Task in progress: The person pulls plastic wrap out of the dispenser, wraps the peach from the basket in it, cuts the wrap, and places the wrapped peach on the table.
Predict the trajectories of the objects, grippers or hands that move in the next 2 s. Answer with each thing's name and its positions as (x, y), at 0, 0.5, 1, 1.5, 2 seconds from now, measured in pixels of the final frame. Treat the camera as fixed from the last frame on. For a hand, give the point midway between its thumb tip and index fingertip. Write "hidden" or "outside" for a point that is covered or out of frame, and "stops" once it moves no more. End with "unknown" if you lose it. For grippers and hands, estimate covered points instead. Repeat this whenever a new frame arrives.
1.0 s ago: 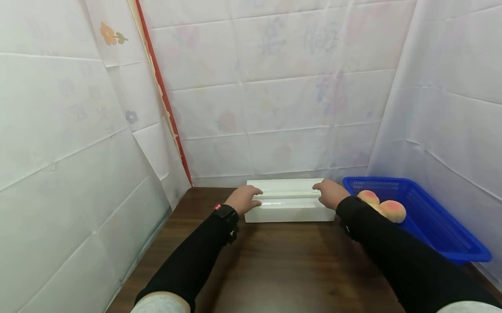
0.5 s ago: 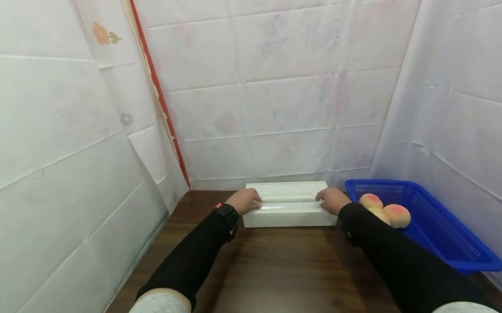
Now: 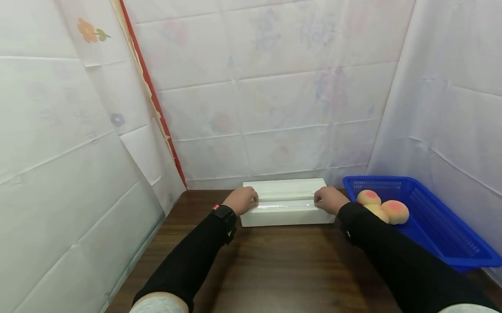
left hand: (251, 207) (250, 211) (251, 201) (250, 193) (248, 191)
right hand: (310, 207) (309, 203) (310, 202) (309, 193) (308, 195)

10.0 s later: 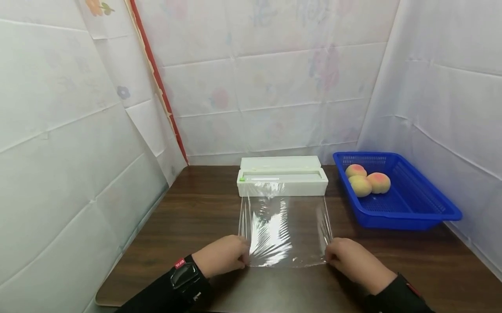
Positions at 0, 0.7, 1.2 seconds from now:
left hand: (237, 268) (238, 290) unknown
right hand: (323, 264) (330, 277) unknown

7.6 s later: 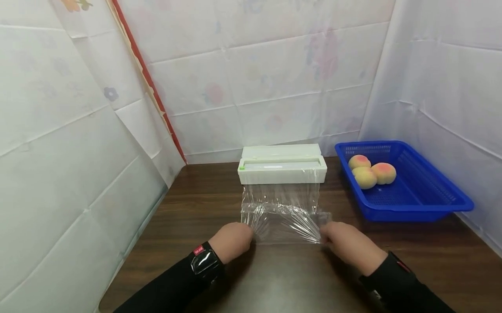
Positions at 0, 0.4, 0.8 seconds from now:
clear plastic wrap: (284, 213) (284, 197) hidden
left hand: (238, 244) (238, 219) unknown
right hand: (320, 246) (325, 218) unknown

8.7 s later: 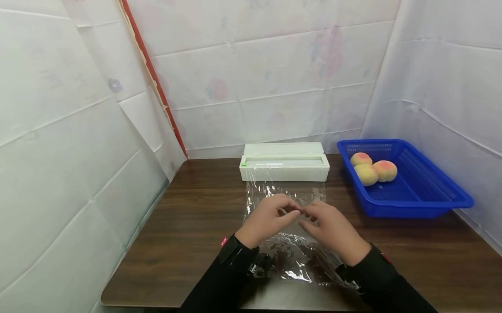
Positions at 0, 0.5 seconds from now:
right hand: (292, 221) (307, 198)

